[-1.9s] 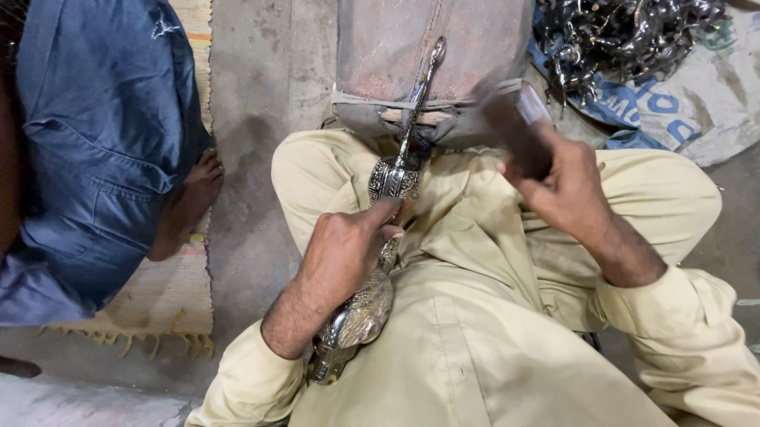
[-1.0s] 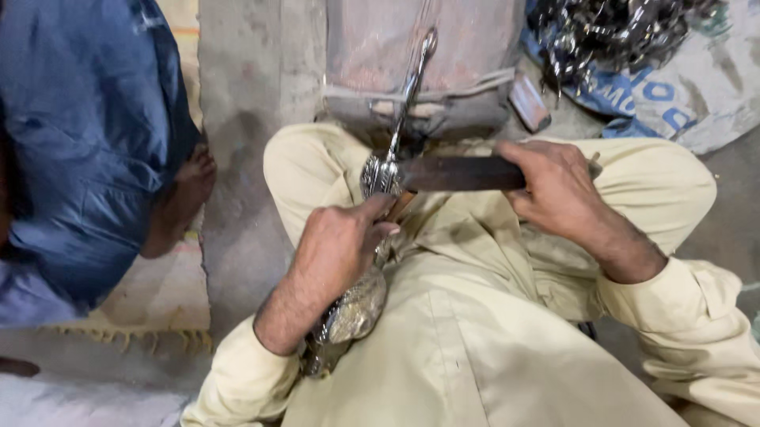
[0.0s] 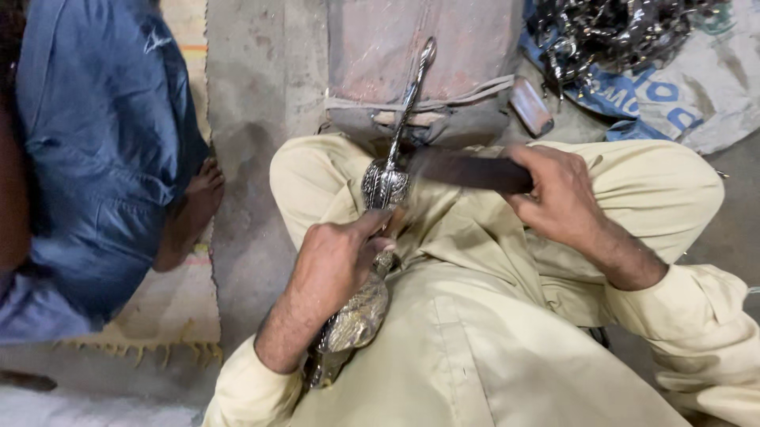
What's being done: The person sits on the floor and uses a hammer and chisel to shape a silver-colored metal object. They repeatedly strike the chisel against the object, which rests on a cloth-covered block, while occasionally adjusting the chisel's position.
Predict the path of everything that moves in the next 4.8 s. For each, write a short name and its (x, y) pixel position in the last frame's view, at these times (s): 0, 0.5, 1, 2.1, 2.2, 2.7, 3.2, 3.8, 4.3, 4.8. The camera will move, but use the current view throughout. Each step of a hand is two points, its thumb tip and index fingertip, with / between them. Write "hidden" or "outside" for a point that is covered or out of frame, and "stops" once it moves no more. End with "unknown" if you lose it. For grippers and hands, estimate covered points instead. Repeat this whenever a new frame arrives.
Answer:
engraved silver animal figurine: (380, 249) (380, 247) (378, 245) (384, 229) (389, 227) (389, 220) (390, 241) (380, 235) stops
dark wooden mallet bar: (499, 174) (510, 170) (500, 188) (482, 207) (482, 207) (482, 207) (482, 207) (483, 224) (549, 213) (625, 148)
small brown chisel: (392, 224) (396, 225) (398, 222) (342, 218) (342, 218) (335, 214) (302, 182) (313, 144) (337, 133) (355, 128)
left hand: (387, 243)/(388, 208) (386, 245)/(389, 221) (389, 247)/(391, 219) (355, 226)/(359, 232) (361, 227)/(360, 234) (369, 229)/(353, 226) (305, 192)/(319, 192) (327, 157)/(324, 130) (355, 154)/(351, 124) (376, 157)/(367, 130)
right hand: (508, 183)/(510, 160) (515, 193)/(512, 166) (524, 197)/(507, 169) (424, 228)/(408, 207) (409, 230)/(396, 211) (404, 219)/(392, 208) (440, 234)/(426, 218) (479, 225)/(496, 196) (531, 195)/(533, 186) (608, 149)/(591, 134)

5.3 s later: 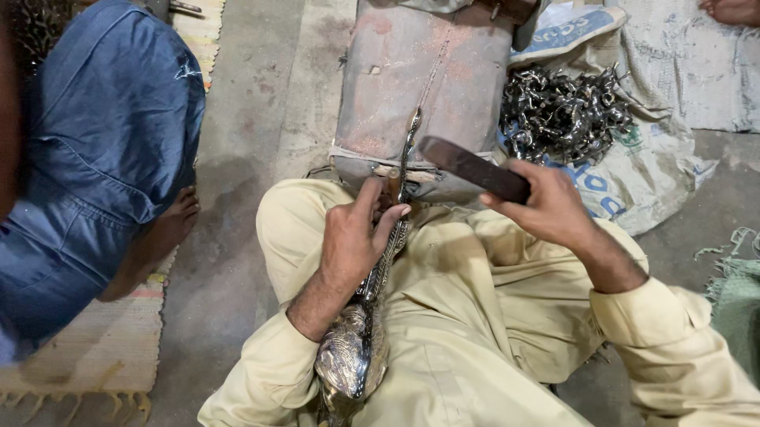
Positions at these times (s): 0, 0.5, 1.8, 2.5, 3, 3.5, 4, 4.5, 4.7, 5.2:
dark wooden mallet bar: (505, 183) (505, 139) (502, 129) (510, 142) (510, 133) (521, 106) (499, 144) (505, 141) (507, 130) (517, 144)
small brown chisel: (389, 192) (400, 193) (401, 195) (397, 203) (398, 202) (390, 207) (402, 207) (398, 207) stops
left hand: (404, 205)/(384, 189) (407, 207)/(391, 181) (412, 212)/(397, 192) (408, 212)/(394, 191) (411, 209)/(398, 188) (406, 215)/(389, 194) (410, 222)/(399, 198) (407, 221)/(396, 197) (405, 221)/(392, 199) (406, 225)/(393, 203)
right hand: (493, 210)/(506, 199) (503, 136)/(491, 115) (503, 153)/(495, 127) (511, 155)/(500, 133) (530, 146)/(521, 122) (520, 135)/(516, 109) (496, 162)/(499, 137) (522, 161)/(511, 137) (509, 157)/(509, 134) (522, 156)/(515, 132)

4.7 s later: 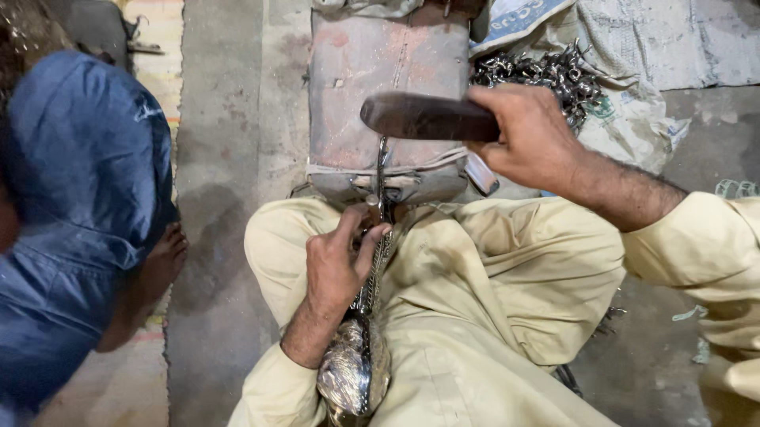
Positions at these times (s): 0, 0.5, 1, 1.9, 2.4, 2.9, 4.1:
dark wooden mallet bar: (469, 121) (480, 134) (483, 135) (476, 138) (480, 99) (473, 143) (481, 108)
right hand: (475, 148)/(471, 125) (487, 145)/(476, 122) (483, 156)/(468, 134) (490, 151)/(475, 132) (476, 140)/(476, 119) (476, 154)/(468, 129) (481, 137)/(481, 114)

